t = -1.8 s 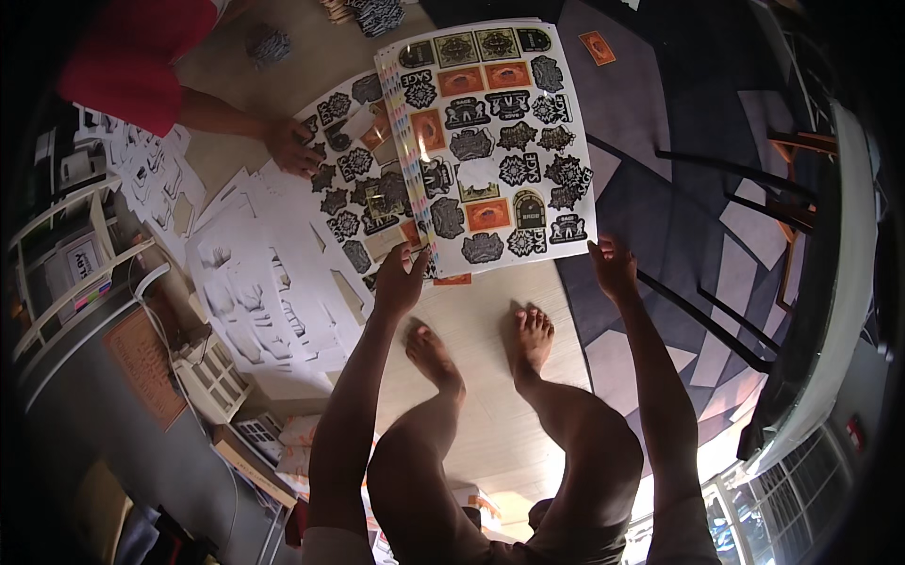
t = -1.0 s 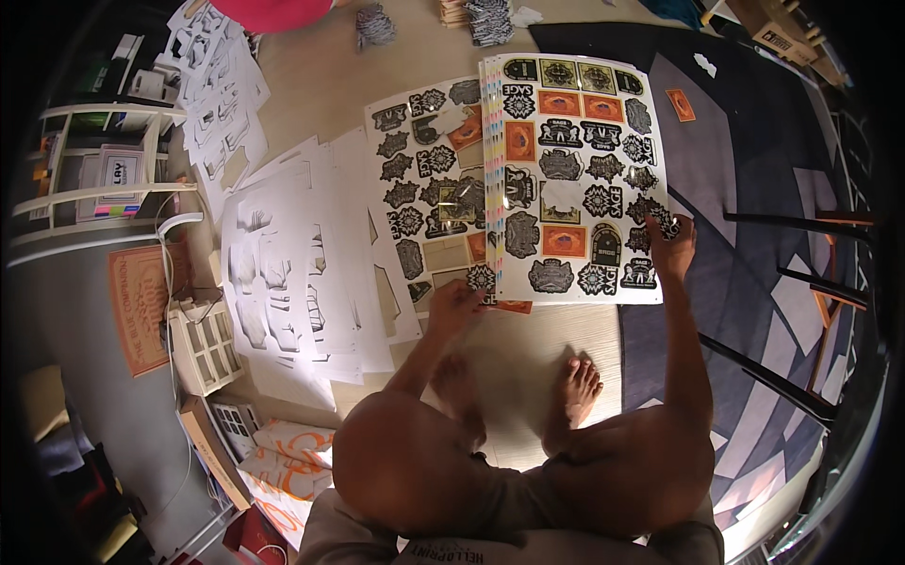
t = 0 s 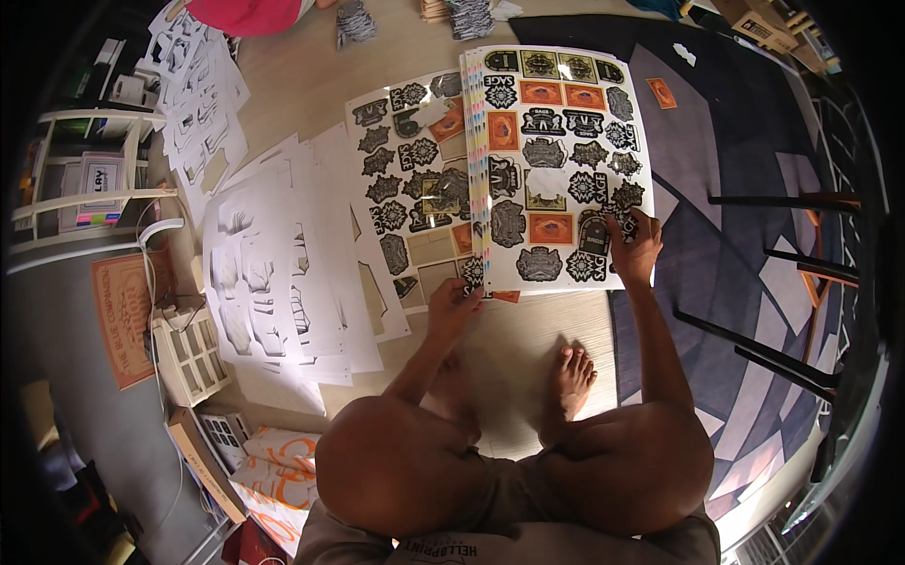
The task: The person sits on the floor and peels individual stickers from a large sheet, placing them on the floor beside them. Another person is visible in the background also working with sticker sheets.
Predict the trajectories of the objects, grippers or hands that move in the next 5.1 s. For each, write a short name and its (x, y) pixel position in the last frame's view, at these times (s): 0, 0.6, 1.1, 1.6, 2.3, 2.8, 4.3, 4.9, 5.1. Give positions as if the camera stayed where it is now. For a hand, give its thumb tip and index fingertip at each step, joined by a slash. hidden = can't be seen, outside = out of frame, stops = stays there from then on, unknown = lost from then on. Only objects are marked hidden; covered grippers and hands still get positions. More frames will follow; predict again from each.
small table with plastic-wrapped white top: (865, 332) (865, 332) (865, 332) (865, 332) (857, 274) (859, 269) (862, 285) (816, 236) (827, 262)
left hand: (479, 290)/(470, 283) (474, 288)/(469, 286) (461, 291)/(460, 287) (423, 249)/(423, 241) (413, 202)/(410, 195) (398, 226)/(390, 201) (487, 386)/(479, 361) (716, 373)/(725, 333) (751, 335)/(755, 313)
right hand: (610, 222)/(632, 210) (623, 225)/(634, 214) (646, 256)/(661, 253) (780, 372)/(799, 368) (817, 338)/(815, 329) (822, 345)/(817, 345) (802, 311)/(797, 305) (801, 374)/(803, 368) (802, 366)/(802, 357)

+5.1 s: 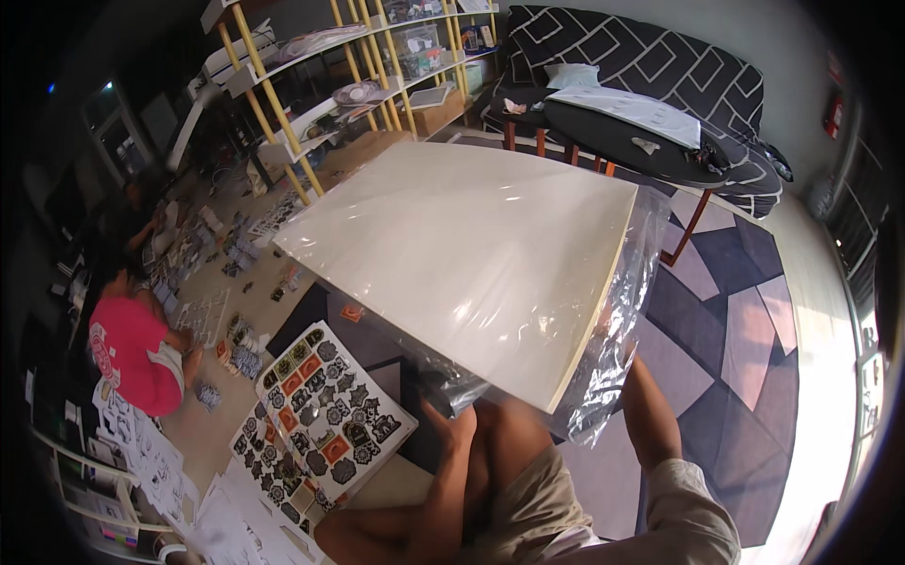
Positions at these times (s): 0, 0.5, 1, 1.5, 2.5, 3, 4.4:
small table with plastic-wrapped white top: (481, 247) (496, 243) (636, 253) (754, 292) (825, 258) (796, 246) (685, 341)
left hand: (460, 376)/(442, 366) (436, 426)/(423, 420) (504, 443)/(494, 434) (663, 341)/(656, 335) (626, 535)/(629, 473) (625, 532)/(631, 467) (396, 525)/(401, 518)
right hand: (592, 294)/(598, 285) (584, 311)/(587, 302) (674, 348)/(675, 339) (736, 409)/(737, 403) (800, 336)/(808, 338) (790, 311)/(800, 313) (382, 408)/(385, 390)

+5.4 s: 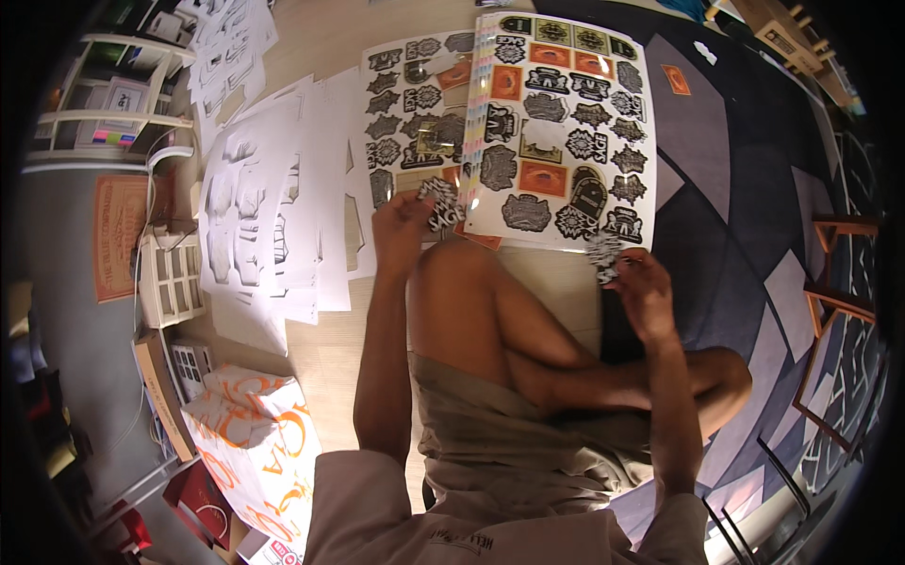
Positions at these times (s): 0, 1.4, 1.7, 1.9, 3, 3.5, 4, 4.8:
black SAGE emblem sticker: (605, 260) (704, 199) (704, 199) (704, 199) (704, 199) (701, 197) (692, 197) (714, 184)
black and gold arch sticker: hidden (583, 196) (585, 194) (585, 192) (678, 150) stops
orange rectangular sticker: (484, 240) (484, 240) (484, 240) (484, 240) (484, 240) (452, 233) (414, 225) (519, 248)
left hand: (437, 200)/(434, 199) (472, 186)/(461, 201) (476, 190)/(463, 197) (477, 199)/(460, 203) (453, 238)/(436, 232) (427, 229)/(414, 231) (398, 231)/(389, 241) (497, 256)/(498, 252)
right hand: (618, 262)/(616, 253) (649, 236)/(663, 236) (594, 216)/(619, 196) (585, 204)/(608, 188) (700, 173)/(709, 174) (679, 195)/(706, 190) (680, 197)/(699, 190) (651, 221)/(652, 201)

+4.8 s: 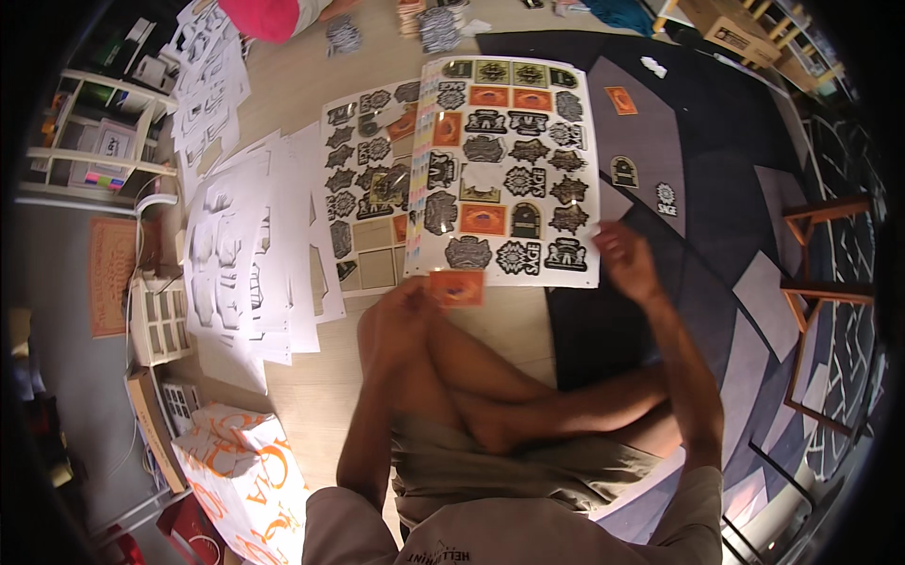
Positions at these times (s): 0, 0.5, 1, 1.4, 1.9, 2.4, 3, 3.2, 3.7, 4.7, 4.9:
orange rectangular sticker: (457, 288) (546, 341) (639, 286) (627, 229) stops
black and white crest sticker: hidden hidden hidden hidden hidden (392, 206) (597, 251) (657, 245) stops
left hand: (440, 296)/(443, 292) (456, 269)/(459, 259) (449, 234)/(417, 214) (444, 237)/(415, 223) (422, 216)/(413, 214) (378, 216)/(376, 211) (502, 278)/(501, 264) (463, 268)/(460, 255) (430, 246)/(414, 233) (427, 238)/(407, 225) (426, 240)/(406, 230)
right hand: (599, 247)/(598, 227) (554, 333)/(553, 327) (642, 285)/(644, 277) (630, 240)/(651, 233) (567, 255)/(597, 230) (568, 252)/(597, 232) (603, 254)/(607, 244) (662, 243)/(667, 239) (574, 254)/(597, 240) (571, 250)/(598, 247) (570, 247)/(594, 240)

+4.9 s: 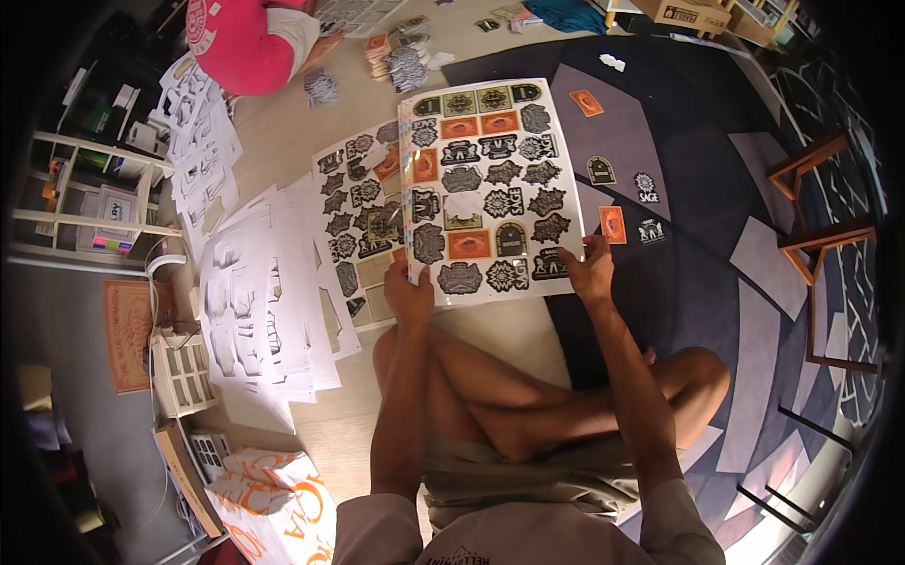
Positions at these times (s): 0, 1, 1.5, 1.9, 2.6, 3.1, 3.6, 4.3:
left hand: (425, 269)/(406, 262) (431, 272)/(429, 270) (439, 281)/(438, 279) (423, 272)/(416, 265) (440, 273)/(415, 271) (429, 267)/(407, 268) (424, 267)/(404, 267) (419, 263)/(399, 265)
right hand: (561, 253)/(583, 241) (579, 257)/(574, 244) (575, 267)/(577, 254) (568, 261)/(570, 258) (566, 268)/(585, 252) (569, 266)/(587, 250) (570, 264)/(582, 247) (559, 266)/(577, 247)

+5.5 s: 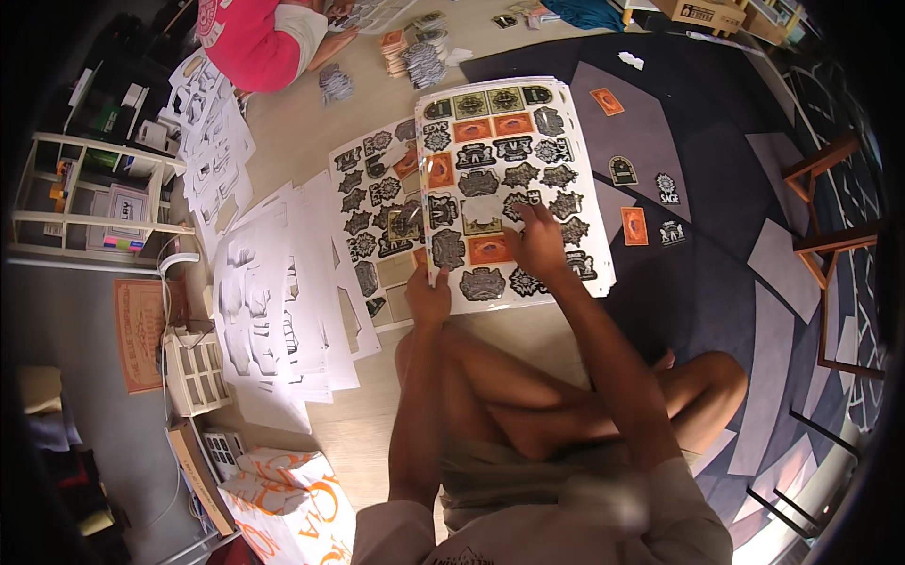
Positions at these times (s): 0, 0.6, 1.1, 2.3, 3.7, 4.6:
stack of printed sticker sheets: (499, 191) (500, 188) (499, 188) (495, 194) (494, 194) (498, 209)
grey ornate sticker: hidden (504, 253) (639, 264) (668, 179) (655, 145) (655, 145)
orange rectangular sticker: (607, 102) (607, 102) (607, 102) (607, 102) (642, 212) (637, 222)
right hand: (503, 235)/(515, 211) (537, 257)/(524, 255) (653, 274)/(655, 263) (686, 183)/(686, 177) (645, 204)/(646, 205) (604, 261)/(612, 274)

